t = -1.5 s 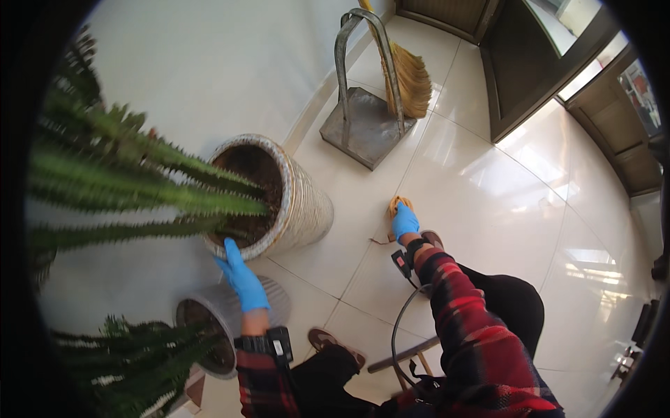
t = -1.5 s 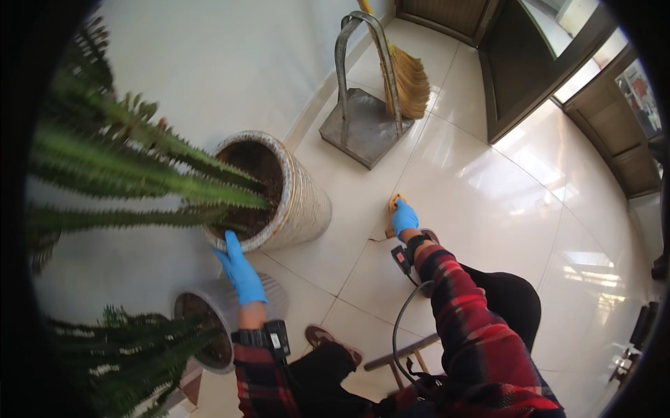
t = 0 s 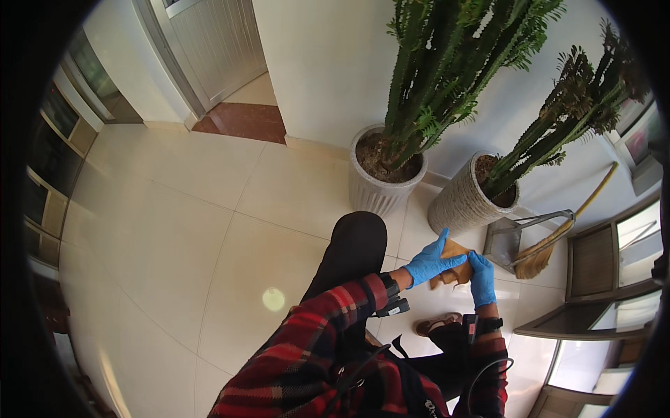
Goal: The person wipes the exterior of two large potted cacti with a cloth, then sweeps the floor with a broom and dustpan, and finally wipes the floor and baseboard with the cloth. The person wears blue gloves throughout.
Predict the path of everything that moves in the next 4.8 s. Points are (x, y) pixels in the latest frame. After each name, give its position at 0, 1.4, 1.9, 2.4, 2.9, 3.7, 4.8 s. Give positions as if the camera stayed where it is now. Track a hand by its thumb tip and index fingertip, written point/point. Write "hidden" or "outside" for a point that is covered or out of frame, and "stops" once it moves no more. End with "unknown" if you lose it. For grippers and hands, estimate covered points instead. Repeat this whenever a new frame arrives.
orange cleaning cloth: (454, 263) (380, 205) (316, 190) (301, 196) (296, 167) (360, 161) (328, 167)
left hand: (463, 259)/(445, 231) (386, 206)/(386, 200) (317, 184)/(321, 182) (291, 185)/(292, 185) (287, 160)/(288, 163) (352, 157)/(349, 158) (320, 166)/(320, 162)
right hand: (471, 253)/(465, 253) (380, 221)/(388, 201) (322, 203)/(329, 185) (333, 189)/(336, 182) (361, 176)/(358, 170) (366, 157)/(371, 161) (361, 154)/(368, 162)

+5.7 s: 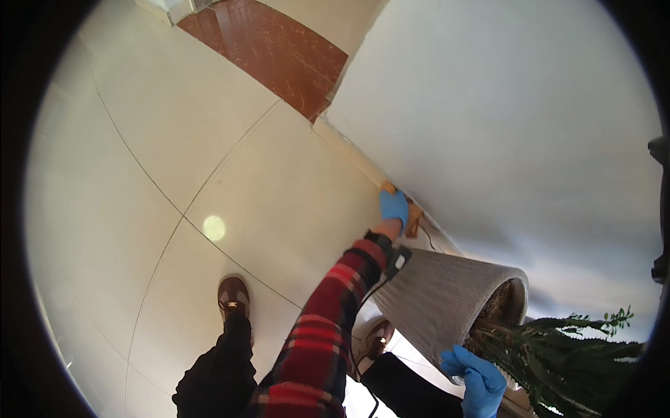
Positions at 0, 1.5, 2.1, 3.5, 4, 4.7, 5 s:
orange cleaning cloth: (406, 210) (414, 218) (330, 146) (419, 229) (318, 177) (385, 392) (390, 407)
left hand: (399, 188)/(390, 188) (404, 196)/(402, 199) (325, 130)/(322, 129) (417, 216)/(417, 214) (298, 165)/(313, 155) (400, 410)/(385, 382) outside/(358, 399)
right hand: (470, 368)/(460, 348) (470, 370)/(461, 351) (472, 363)/(463, 344) (476, 371)/(464, 353) (461, 391)/(463, 370) (413, 379)/(409, 373) (420, 400)/(414, 391)

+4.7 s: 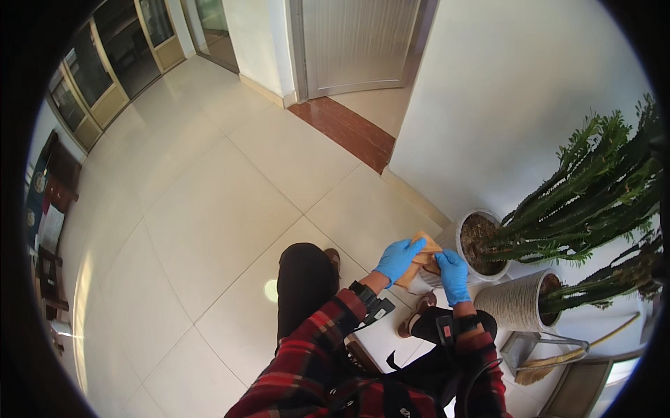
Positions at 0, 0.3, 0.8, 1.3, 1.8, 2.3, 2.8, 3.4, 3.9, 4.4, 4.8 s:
orange cleaning cloth: (422, 258) (427, 275) (443, 294) (425, 311) (417, 310) (417, 321) (469, 359) (527, 406) (572, 386) (584, 364) (580, 365)
left hand: (426, 241)/(421, 249) (421, 265)/(408, 266) (442, 311)/(434, 299) (444, 292)/(446, 297) (444, 297)/(425, 306) (438, 317)/(421, 329) (486, 357)/(473, 356) (544, 391)/(531, 396) (582, 373)/(579, 377) (593, 345)/(587, 351) (589, 355)/(583, 336)
right hand: (436, 253)/(434, 252) (444, 273)/(442, 275) (465, 282)/(455, 278) (417, 318)/(416, 321) (465, 314)/(461, 316) (459, 332)/(454, 333) (449, 359)/(441, 359) (513, 411)/(505, 405) (576, 385)/(566, 382) (606, 355)/(600, 354) (608, 342)/(597, 343)

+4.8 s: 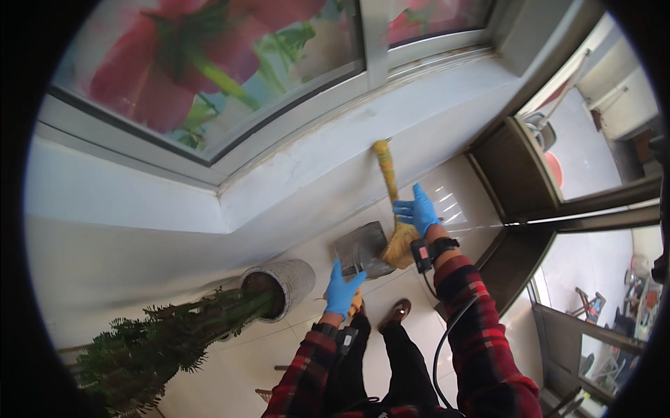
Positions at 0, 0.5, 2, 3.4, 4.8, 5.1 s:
orange cleaning cloth: (355, 304) (361, 289) (356, 289) (356, 288) (357, 287) (401, 343)
straw broom with yellow handle: (396, 209) (391, 226) (462, 215) (468, 250) (461, 259) (438, 261)
left hand: (366, 274)/(337, 261) (370, 260)/(360, 266) (364, 262)/(355, 271) (364, 258)/(356, 267) (366, 259)/(350, 248) (433, 315)/(427, 303)
right hand: (418, 182)/(410, 190) (371, 214)/(374, 211) (489, 253)/(493, 262) (469, 286)/(460, 296) (451, 291)/(445, 297) (428, 294)/(425, 302)

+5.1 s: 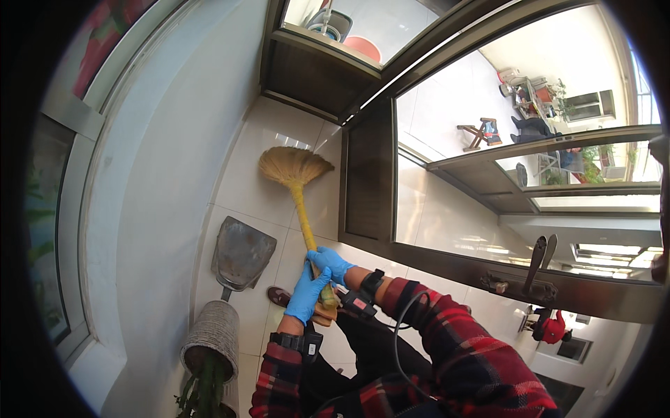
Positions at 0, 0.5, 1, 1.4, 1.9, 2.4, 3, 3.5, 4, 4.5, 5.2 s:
orange cleaning cloth: (325, 312) (318, 313) (323, 312) (332, 312) (243, 313) (244, 305) (249, 306) (262, 313) (269, 310) (275, 306) (275, 304)
straw broom with yellow handle: (300, 207) (298, 214) (303, 213) (314, 214) (317, 176) (361, 188) (362, 204) (306, 165) (380, 234) (257, 170) (222, 171)
brown metal door with glass pane: (487, 172) (487, 172) (495, 157) (445, 44) stops
left hand: (325, 268)/(314, 259) (319, 274)/(318, 274) (328, 274)/(325, 270) (344, 280)/(340, 273) (228, 288)/(210, 285) (230, 272)/(209, 275) (233, 275)/(233, 287) (244, 286)/(248, 295) (248, 284)/(254, 292) (247, 287)/(257, 297) (238, 289)/(254, 300)
right hand: (307, 251)/(313, 258) (375, 251)/(379, 267) (404, 239)/(407, 250) (321, 269)/(320, 269) (346, 231)/(351, 238) (373, 240)/(374, 253) (410, 276)/(415, 285) (347, 197)/(361, 206) (431, 264)/(443, 273) (306, 192)/(321, 204) (283, 138)/(293, 132)

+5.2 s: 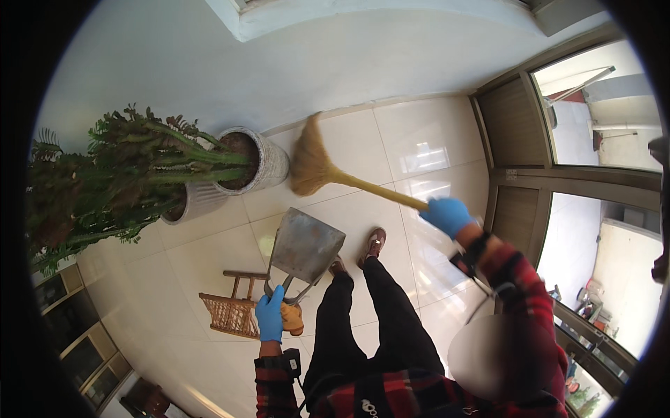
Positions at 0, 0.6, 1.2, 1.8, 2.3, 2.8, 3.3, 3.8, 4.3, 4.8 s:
orange cleaning cloth: (292, 319) (286, 311) (282, 291) (280, 289) (283, 286) (285, 283) (290, 288) (287, 307) (314, 321) (331, 329)
straw broom with yellow handle: (351, 181) (400, 176) (412, 203) (446, 278) (396, 183) (481, 156) (483, 201) (470, 308) (415, 256) (326, 210)
metal dustpan with tall loop handle: (307, 246) (294, 239) (303, 234) (298, 236) (307, 233) (312, 228) (314, 230) (308, 237) (287, 244) (287, 244)
left hand: (279, 286)/(282, 298) (270, 282)/(274, 294) (273, 259)/(273, 270) (276, 258)/(276, 269) (277, 255)/(277, 265) (279, 250)/(279, 261) (283, 252)/(280, 265) (277, 277)/(274, 278) (305, 301)/(306, 299) (317, 311)/(318, 307)
right hand: (419, 215)/(431, 215) (444, 225)/(457, 238) (434, 259)/(439, 270) (458, 346)/(460, 356) (446, 218)/(455, 220) (503, 205)/(508, 215) (488, 254)/(486, 270) (479, 356)/(478, 369) (484, 303)/(495, 301) (332, 175)/(333, 170)

